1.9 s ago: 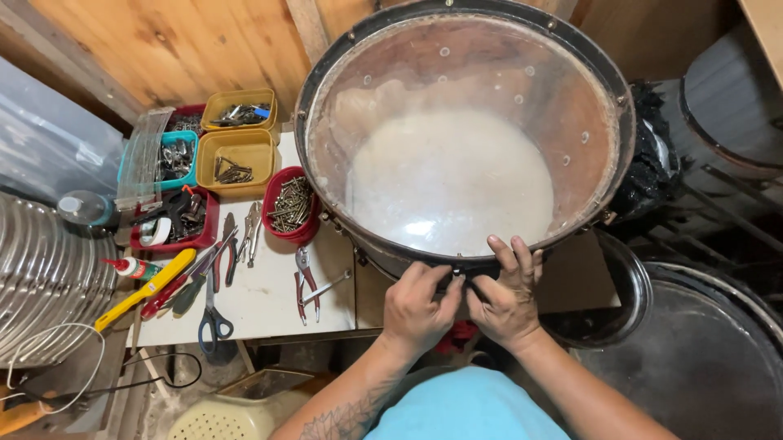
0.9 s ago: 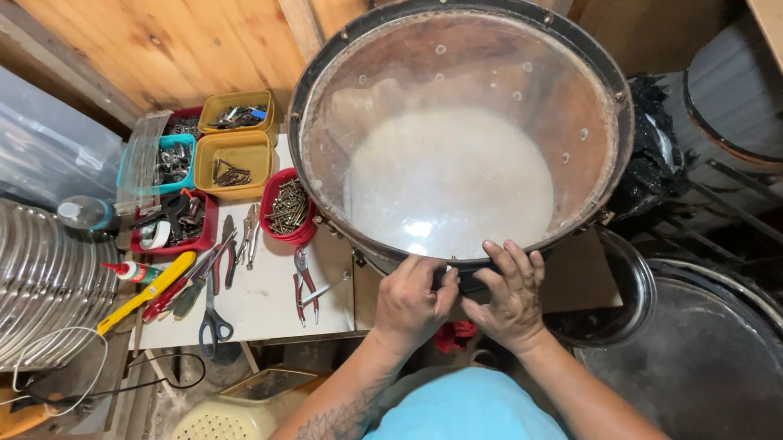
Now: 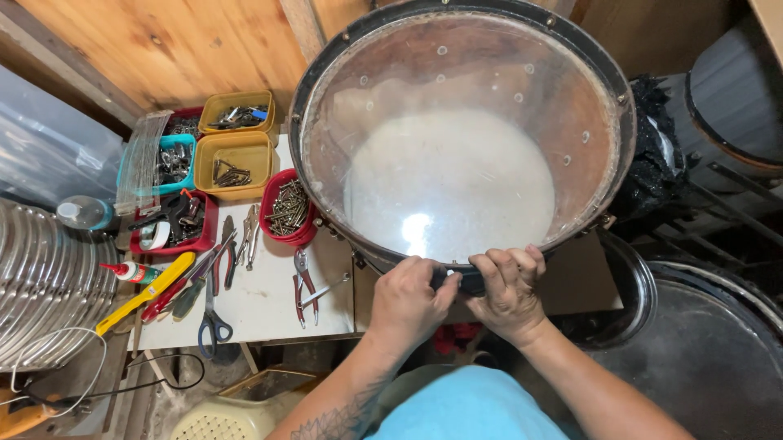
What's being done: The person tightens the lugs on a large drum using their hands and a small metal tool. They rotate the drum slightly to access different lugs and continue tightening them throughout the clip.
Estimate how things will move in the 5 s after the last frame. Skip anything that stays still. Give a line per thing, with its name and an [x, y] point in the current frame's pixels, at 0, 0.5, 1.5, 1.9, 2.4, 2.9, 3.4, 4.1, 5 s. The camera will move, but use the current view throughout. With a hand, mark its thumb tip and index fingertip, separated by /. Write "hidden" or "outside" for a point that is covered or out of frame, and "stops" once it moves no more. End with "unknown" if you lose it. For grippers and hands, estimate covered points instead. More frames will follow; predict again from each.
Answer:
left hand: [453, 277]/[439, 275] [398, 258]/[406, 254] [404, 266]/[401, 261] [407, 265]/[401, 260] [404, 265]/[402, 260] [409, 265]/[401, 261] [401, 265]/[400, 261] stops
right hand: [458, 285]/[473, 262] [458, 285]/[471, 261] [460, 300]/[480, 305] [457, 296]/[476, 309] [453, 289]/[471, 308] [462, 290]/[466, 295] [459, 293]/[470, 304] stops

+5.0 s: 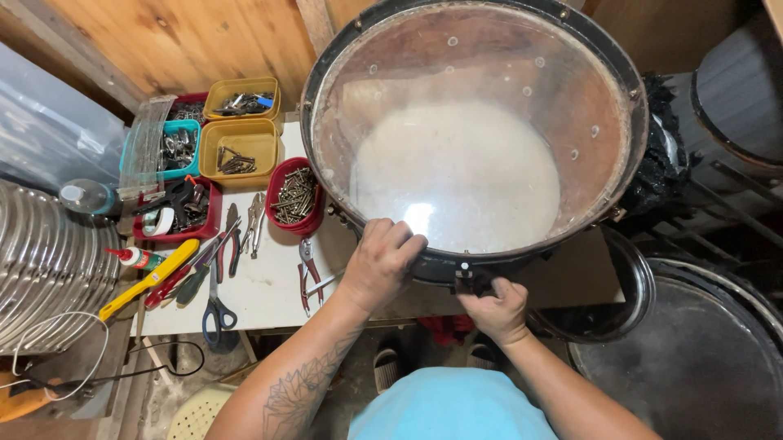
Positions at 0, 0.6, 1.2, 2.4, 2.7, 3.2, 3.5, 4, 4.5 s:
right hand: [467, 287]/[485, 295] [468, 283]/[478, 291] [468, 286]/[479, 295] [480, 279]/[482, 253] [479, 283]/[481, 252] [475, 293]/[489, 297] stops

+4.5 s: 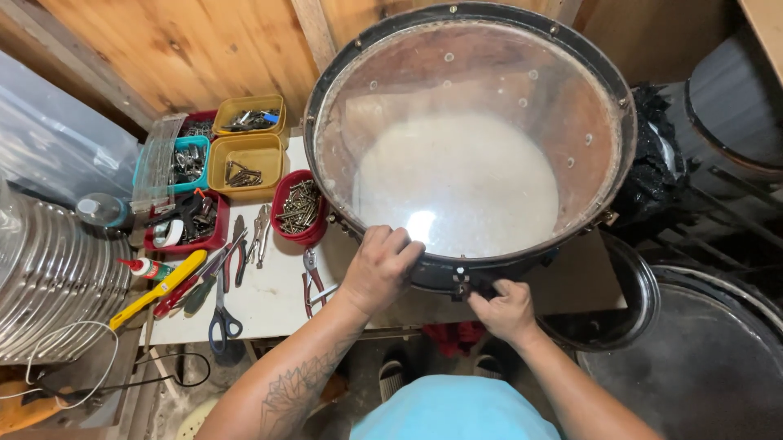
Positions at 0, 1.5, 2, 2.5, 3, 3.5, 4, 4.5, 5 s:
left hand: [410, 259]/[413, 255] [408, 270]/[415, 254] [412, 259]/[418, 251] [457, 303]/[450, 291] [462, 307]/[451, 309] [464, 291]/[451, 294] [465, 285]/[452, 298] [393, 318]/[387, 314] [413, 286]/[409, 270]
right hand: [477, 294]/[491, 303] [480, 291]/[491, 267] [462, 288]/[470, 254] [465, 285]/[473, 255] [462, 285]/[470, 255] [468, 286]/[470, 255] stops

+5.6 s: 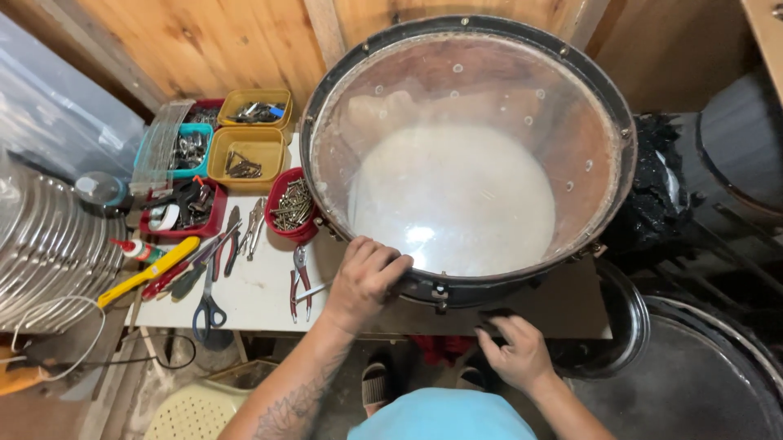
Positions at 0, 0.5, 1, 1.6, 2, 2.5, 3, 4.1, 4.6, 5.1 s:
large drum with clear head and black hoop: [467, 158] [479, 156] [480, 158] [458, 156] [442, 155] [439, 160] [435, 163] [440, 163] [446, 165] [448, 169]
left hand: [414, 270]/[407, 261] [422, 279]/[411, 255] [413, 282]/[409, 257] [406, 270]/[402, 259] [404, 272]/[398, 259] [402, 268]/[398, 259] [401, 270]/[397, 261] [404, 275]/[401, 260] [392, 274]/[377, 249] [365, 224]/[361, 255]
right hand: [481, 331]/[488, 321] [473, 327]/[477, 313] [443, 306]/[463, 312] [444, 298]/[450, 302] [449, 302]/[466, 317] [445, 302]/[464, 323] [452, 312]/[472, 324] [462, 306]/[467, 298] [463, 291]/[463, 269] [462, 293]/[458, 272]

